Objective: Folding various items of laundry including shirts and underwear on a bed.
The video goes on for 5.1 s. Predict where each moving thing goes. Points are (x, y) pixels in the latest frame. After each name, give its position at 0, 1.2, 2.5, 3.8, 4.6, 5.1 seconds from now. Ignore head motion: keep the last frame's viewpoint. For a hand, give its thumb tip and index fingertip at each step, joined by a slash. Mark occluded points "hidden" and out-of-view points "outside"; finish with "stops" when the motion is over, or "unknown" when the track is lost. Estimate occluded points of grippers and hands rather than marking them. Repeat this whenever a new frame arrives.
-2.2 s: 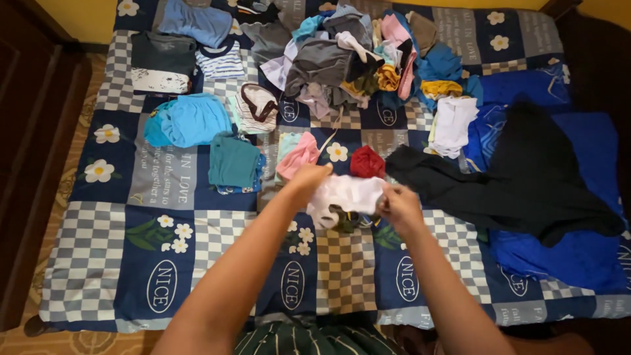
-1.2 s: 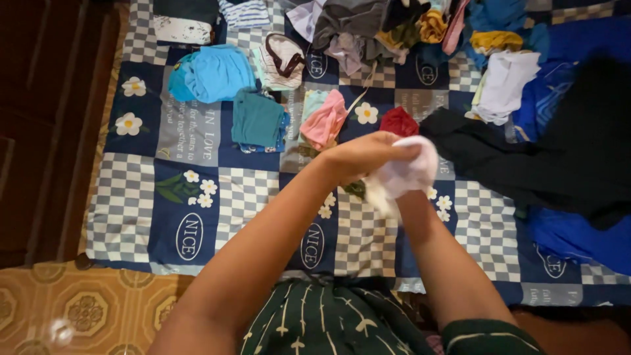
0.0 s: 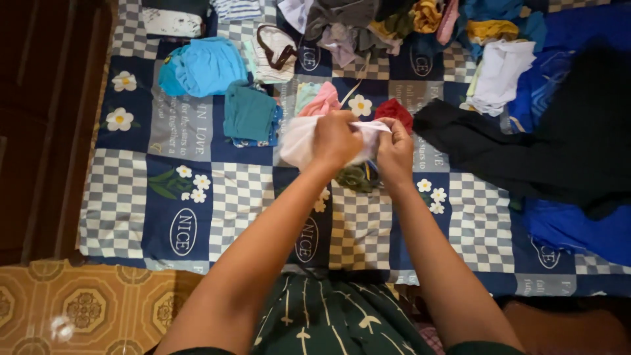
white undershirt: (308, 140) (353, 157) (369, 162) (367, 181) (441, 160) (539, 66)
left hand: (355, 130)/(357, 121) (282, 124)/(296, 117) (328, 132)/(329, 141) (368, 186)/(385, 163) (440, 150)/(437, 140) (518, 60)/(524, 53)
right hand: (382, 128)/(374, 122) (420, 169)/(418, 162) (417, 154)/(415, 147) (378, 152)/(384, 147) (448, 155)/(446, 142) (542, 76)/(552, 58)

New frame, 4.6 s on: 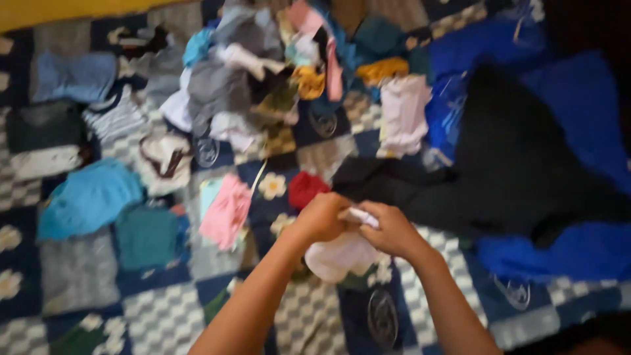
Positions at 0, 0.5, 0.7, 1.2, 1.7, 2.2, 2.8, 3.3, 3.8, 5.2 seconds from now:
white undershirt: (343, 251) (413, 130) (428, 87) (403, 107) (435, 110) stops
pink undershirt: (317, 35) (317, 35) (317, 35) (317, 35) (317, 35) (317, 35) (317, 35) (317, 35) (336, 39) (332, 241)
mint green undershirt: (301, 51) (301, 51) (301, 51) (301, 51) (301, 51) (301, 51) (301, 51) (301, 51) (333, 75) (303, 264)
teal blue shirt: (340, 44) (340, 44) (340, 44) (340, 44) (340, 44) (340, 44) (340, 44) (340, 44) (352, 33) (360, 225)
dark gray garment: (219, 94) (219, 94) (219, 94) (219, 94) (219, 94) (237, 80) (232, 93) (242, 101) (252, 99) (262, 123)
small pale pink garment: (248, 60) (248, 60) (248, 60) (248, 60) (248, 60) (248, 60) (267, 74) (332, 112) stops
mustard yellow garment: (309, 82) (309, 82) (309, 82) (309, 82) (309, 82) (309, 82) (309, 82) (309, 82) (340, 103) (328, 158)
left hand: (352, 225)/(348, 214) (406, 111)/(409, 103) (417, 95)/(422, 91) (398, 155)/(398, 146) (312, 164)/(303, 153) (255, 140)/(255, 138) (247, 134)/(245, 132) (266, 128)/(257, 132) (278, 125)/(271, 132) (350, 271)/(341, 266)
right hand: (360, 230)/(357, 215) (433, 119)/(437, 100) (448, 101)/(448, 87) (406, 147)/(410, 131) (315, 151)/(316, 139) (273, 148)/(272, 146) (275, 101)/(273, 77) (312, 72)/(322, 42) (340, 73)/(351, 71) (344, 241)/(355, 236)

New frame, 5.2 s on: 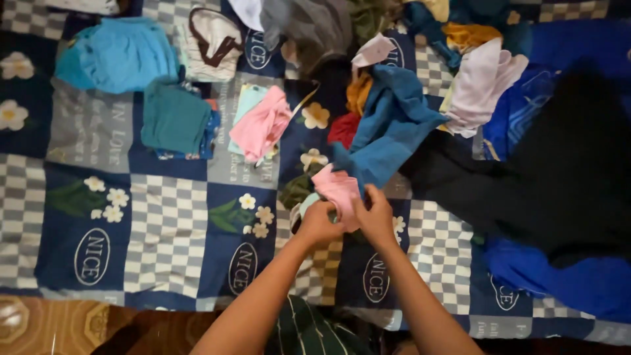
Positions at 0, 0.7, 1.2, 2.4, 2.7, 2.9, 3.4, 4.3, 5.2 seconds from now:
pink undershirt: (339, 192) (324, 231) (313, 249) (313, 233) (337, 237) (341, 250) (271, 230) (286, 217) (286, 233)
left hand: (344, 225)/(337, 218) (323, 248)/(330, 237) (313, 237)/(315, 230) (297, 212)/(298, 210) (289, 220)/(292, 237) (274, 224)/(271, 231) (314, 241)/(308, 237) (205, 201)/(207, 189) (200, 185)/(197, 179)
right hand: (351, 196)/(362, 196) (352, 234)/(362, 230) (315, 267)/(313, 270) (330, 236)/(332, 231) (393, 231)/(389, 228) (408, 245)/(403, 236) (328, 247)/(328, 238) (366, 204)/(361, 200) (378, 249)/(375, 234)

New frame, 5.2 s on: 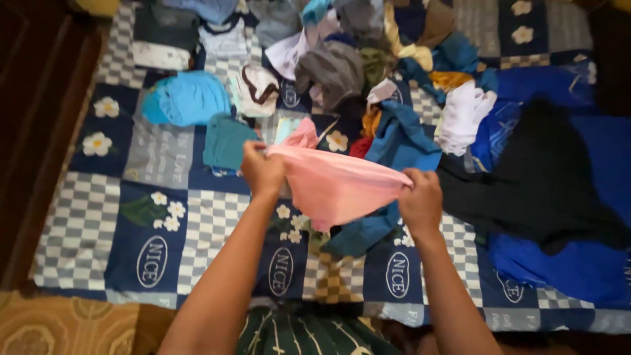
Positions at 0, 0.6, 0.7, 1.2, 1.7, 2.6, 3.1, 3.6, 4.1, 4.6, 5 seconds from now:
pink undershirt: (337, 185) (336, 177) (330, 185) (347, 154) (336, 189) (347, 175) (343, 153) (353, 158) (344, 142) (337, 153) (336, 172)
left hand: (273, 155)/(269, 152) (256, 160)/(257, 145) (257, 158)/(259, 143) (280, 121)/(320, 132) (325, 172)/(331, 173) (317, 140)/(327, 139) (294, 120)/(301, 124) (304, 129)/(306, 118) (295, 141)/(295, 131) (290, 142)/(282, 140) (331, 144)/(336, 148)
right hand: (408, 182)/(404, 172) (412, 183)/(413, 188) (405, 177)/(405, 180) (374, 156)/(357, 153) (355, 165)/(343, 162) (387, 154)/(368, 156) (414, 140)/(398, 145) (407, 127)/(405, 115) (395, 141)/(397, 119) (374, 152)/(372, 137) (339, 150)/(339, 135)

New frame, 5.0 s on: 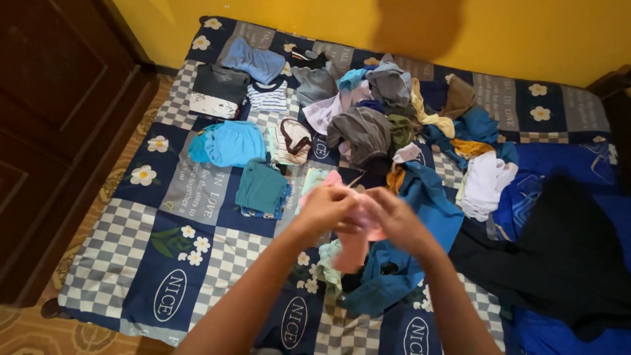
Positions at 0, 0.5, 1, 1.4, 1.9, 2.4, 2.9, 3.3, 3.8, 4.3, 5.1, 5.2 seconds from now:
pink undershirt: (357, 229) (359, 250) (341, 185) (326, 190) stops
mint green undershirt: (329, 264) (329, 264) (329, 264) (329, 264) (347, 239) (377, 234) (396, 231) (380, 231) (383, 231) (376, 246) (390, 236) (390, 238)
left hand: (355, 201)/(359, 206) (335, 241)/(335, 237) (322, 192)/(324, 193) (304, 236)/(310, 225) (342, 257)/(340, 234) (363, 202)/(364, 200) (389, 239)/(379, 213) (384, 224)/(385, 214) (373, 202)/(374, 206) (382, 205)/(385, 212) (373, 201)/(363, 202) (377, 224)/(357, 217)
right hand: (363, 208)/(363, 194) (370, 243)/(364, 233) (359, 200)/(360, 190) (333, 243)/(330, 225) (355, 229)/(347, 230) (386, 247)/(383, 236) (426, 205)/(403, 201) (385, 241)/(392, 218) (405, 233)/(400, 226) (393, 234)/(389, 224) (438, 223)/(428, 223) (436, 220)/(428, 220)

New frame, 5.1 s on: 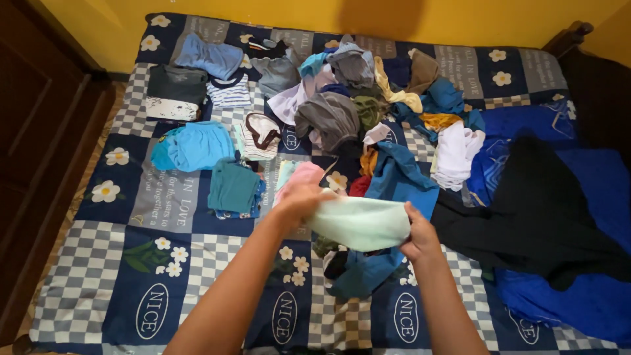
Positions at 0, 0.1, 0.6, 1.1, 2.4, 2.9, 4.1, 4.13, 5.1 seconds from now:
mint green undershirt: (361, 222) (362, 224) (369, 213) (329, 229) (340, 216) (342, 198) (251, 210) (250, 216) (348, 205)
left hand: (339, 190)/(331, 192) (347, 211)/(328, 208) (394, 199)/(398, 209) (329, 192)/(338, 193) (322, 169)/(320, 170) (286, 168)/(294, 163) (315, 185)/(315, 180) (316, 185)/(315, 181) (283, 163)/(295, 166)
right hand: (408, 202)/(398, 203) (405, 199)/(398, 201) (348, 184)/(348, 185) (359, 209)/(341, 211) (362, 194)/(365, 199) (386, 216)/(388, 212) (312, 216)/(307, 197) (309, 217)/(305, 196) (409, 202)/(407, 196)

